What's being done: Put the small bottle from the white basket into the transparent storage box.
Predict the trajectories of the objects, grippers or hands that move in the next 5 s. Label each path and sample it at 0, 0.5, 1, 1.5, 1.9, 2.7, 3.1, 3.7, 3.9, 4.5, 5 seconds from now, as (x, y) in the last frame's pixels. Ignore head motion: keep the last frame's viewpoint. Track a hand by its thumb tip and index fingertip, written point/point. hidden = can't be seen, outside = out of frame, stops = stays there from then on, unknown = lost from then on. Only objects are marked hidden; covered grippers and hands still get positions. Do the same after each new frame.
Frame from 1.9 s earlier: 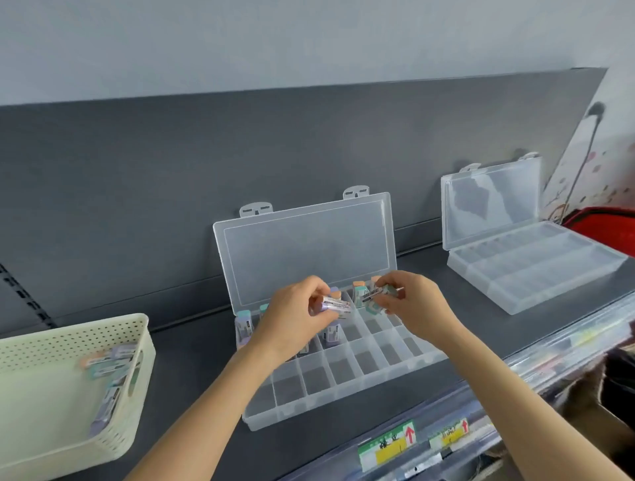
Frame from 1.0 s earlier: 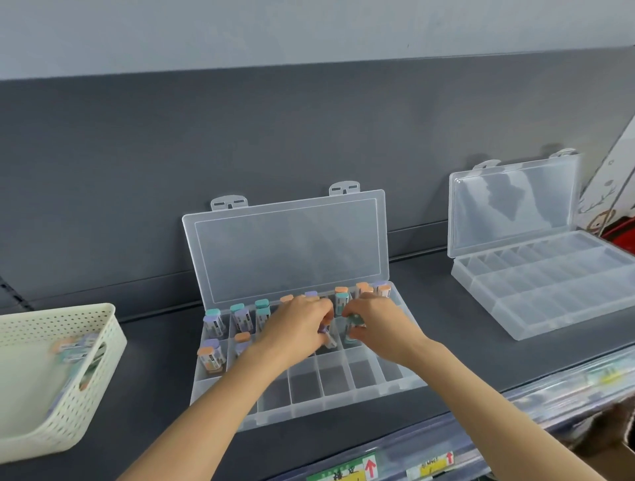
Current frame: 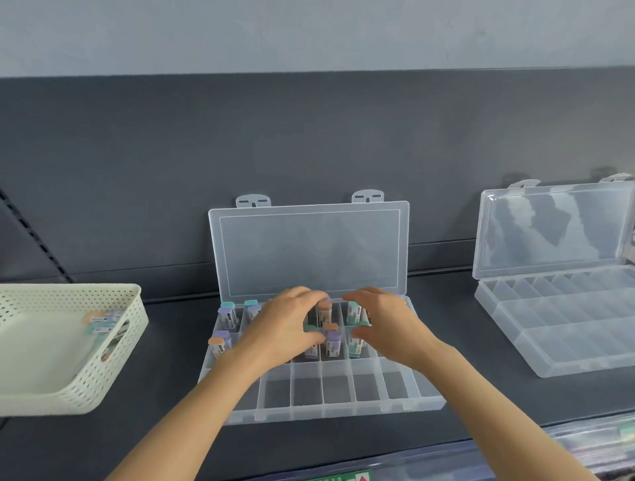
purple-capped small bottle: hidden hidden hidden hidden (88, 332) outside outside (92, 294) (157, 295) (330, 302) (335, 310)
teal-capped small bottle: hidden hidden hidden hidden (73, 334) outside outside (75, 303) (147, 304) (331, 315) (338, 318)
teal-capped small bottle: hidden hidden hidden hidden hidden (57, 338) (47, 326) (130, 293) (215, 295) (387, 321) (380, 334)
left hand: (331, 329)/(330, 288) (246, 329)/(236, 286) (92, 330)/(97, 293) (107, 337)/(117, 317) (81, 336)/(73, 332) (4, 335)/outside outside (108, 307)/(106, 289) (173, 308)/(171, 291) (341, 320)/(339, 304) (348, 325)/(345, 305)
right hand: (350, 326)/(340, 292) (275, 328)/(265, 293) (147, 322)/(147, 289) (86, 308)/(99, 288) (88, 307)/(95, 285) (62, 344)/(73, 331) (61, 325)/(73, 324) (138, 293)/(143, 282) (213, 291)/(226, 273) (386, 317)/(389, 309) (386, 326)/(378, 315)

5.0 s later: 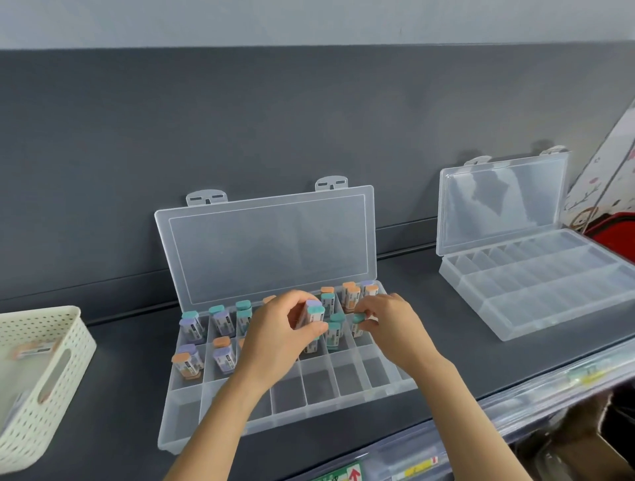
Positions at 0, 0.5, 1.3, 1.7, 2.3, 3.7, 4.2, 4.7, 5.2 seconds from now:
purple-capped small bottle: (311, 306) (319, 318) (354, 310) (361, 325) (370, 352) hidden (374, 353) stops
teal-capped small bottle: (316, 316) (326, 327) (394, 306) (389, 325) stops
left hand: (326, 320)/(321, 301) (337, 331)/(330, 305) (365, 311)/(362, 299) (369, 320)/(371, 313) (383, 348)/(379, 341) (289, 373)/(261, 308) outside/(32, 409) outside outside/(2, 370)
right hand: (363, 315)/(354, 305) (348, 318)/(343, 308) (396, 296)/(392, 293) (386, 308)/(381, 305) (389, 312)/(384, 299) (316, 340)/(307, 301) (134, 440)/(142, 375) (9, 418)/(18, 360) outside/(7, 324)

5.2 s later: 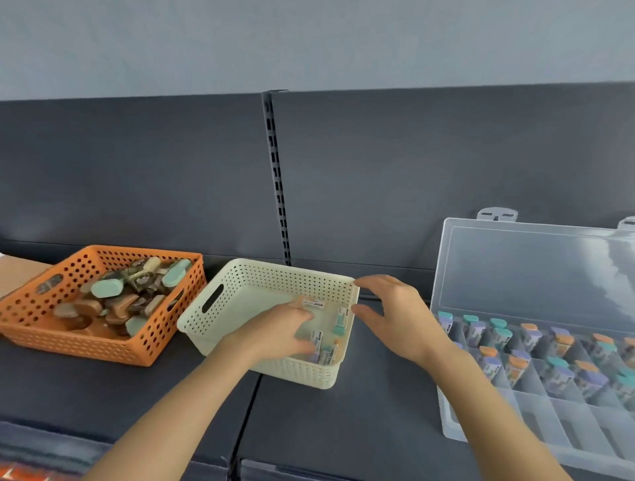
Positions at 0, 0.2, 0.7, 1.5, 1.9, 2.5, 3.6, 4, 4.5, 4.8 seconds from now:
purple-capped small bottle: (315, 345) (315, 345) (286, 325) (261, 305) (267, 301) (367, 301) (459, 395) (459, 389) stops
orange-capped small bottle: (311, 303) (311, 303) (311, 303) (301, 313) (303, 295) (404, 310) (496, 404) stops
left hand: (320, 346)/(315, 309) (320, 361)/(314, 341) (281, 328)/(287, 315) (261, 299)/(259, 295) (262, 296)/(267, 293) (367, 291)/(371, 293) (465, 383)/(466, 373) (472, 385)/(474, 358) (349, 321)/(354, 303) (322, 319)/(332, 299)
right hand: (352, 304)/(350, 279) (351, 293)/(353, 270) (319, 300)/(318, 281) (305, 314)/(303, 310) (301, 279)/(302, 279) (409, 299)/(409, 295) (487, 386)/(478, 377) (490, 389)/(485, 359) (389, 335)/(390, 308) (348, 303)/(351, 281)

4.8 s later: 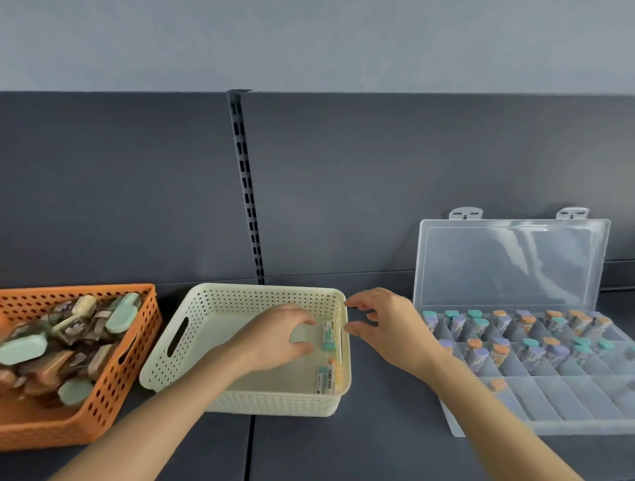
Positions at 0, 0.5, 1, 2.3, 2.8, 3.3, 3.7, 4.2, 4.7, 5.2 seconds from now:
teal-capped small bottle: (328, 336) (321, 340) (297, 342) (263, 321) (367, 326) (537, 364) (536, 382) (521, 386) stops
orange-capped small bottle: (333, 374) (333, 374) (333, 374) (298, 340) (401, 321) (551, 358) (568, 391) (558, 398) stops
left hand: (314, 341)/(319, 316) (312, 344)/(328, 331) (303, 358)/(299, 343) (275, 337)/(255, 332) (377, 327)/(368, 325) (548, 365)/(541, 358) (549, 375)/(541, 370) (537, 384)/(524, 365) (523, 360)/(513, 313) (393, 337)/(380, 288)
right hand: (344, 321)/(342, 296) (335, 307)/(332, 296) (325, 311)/(319, 301) (307, 334)/(303, 331) (408, 315)/(406, 309) (560, 354)/(556, 344) (564, 376)/(552, 369) (551, 385)/(531, 369) (543, 369)/(523, 334) (439, 337)/(427, 303)

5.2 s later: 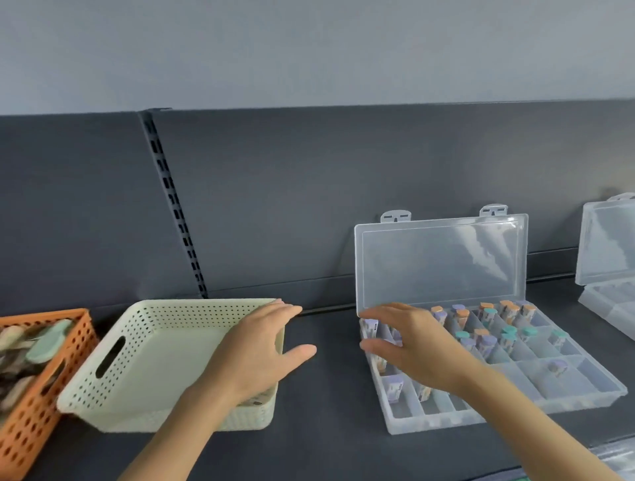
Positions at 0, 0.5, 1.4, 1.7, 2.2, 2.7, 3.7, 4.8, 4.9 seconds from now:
teal-capped small bottle: (503, 336) (503, 336) (503, 336) (503, 336) (503, 336) (509, 339) (522, 347) (587, 319) (608, 322)
teal-capped small bottle: (243, 395) (243, 395) (229, 380) (239, 341) (374, 328) (511, 347) (500, 376) stops
left hand: (316, 341)/(307, 294) (215, 350)/(215, 308) (187, 366)/(193, 319) (217, 351)/(222, 307) (358, 335)/(346, 289) (474, 358)/(450, 312) (518, 359)/(491, 316) (540, 351)/(515, 313) (547, 354)/(521, 315)
right hand: (359, 337)/(351, 305) (242, 350)/(235, 321) (219, 366)/(227, 363) (241, 322)/(247, 322) (372, 307)/(371, 302) (509, 334)/(496, 320) (518, 353)/(497, 330) (570, 312)/(555, 308) (588, 315)/(572, 311)

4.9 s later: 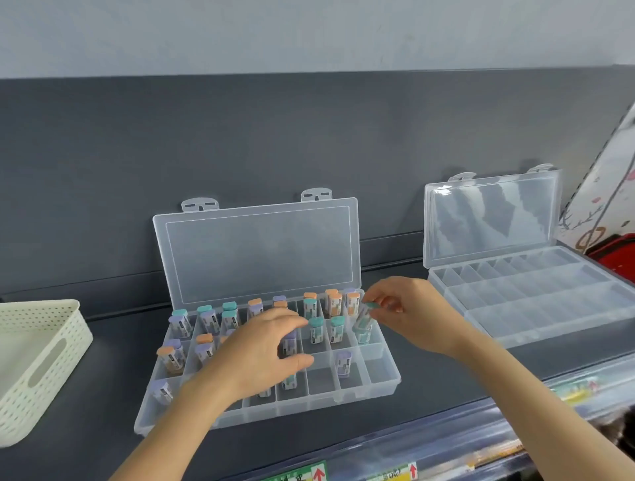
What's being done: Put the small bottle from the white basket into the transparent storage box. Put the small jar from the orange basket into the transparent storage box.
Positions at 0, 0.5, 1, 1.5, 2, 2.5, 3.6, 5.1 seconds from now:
purple-capped small bottle: (290, 343) (290, 343) (290, 343) (290, 343) (290, 343) (285, 335) (315, 358) hidden
teal-capped small bottle: (364, 316) (376, 355) (369, 346) (369, 346) (369, 346) (369, 346) hidden hidden
left hand: (316, 350)/(314, 308) (342, 393)/(339, 321) (321, 391)/(310, 315) (319, 384)/(305, 310) (275, 370)/(254, 304) (268, 367)/(252, 307) (297, 379)/(287, 322) outside
right hand: (372, 307)/(362, 303) (375, 346)/(364, 338) (379, 321)/(364, 325) (374, 315)/(357, 311) (328, 306)/(319, 288) (278, 320)/(285, 314) (311, 345)/(304, 338) outside

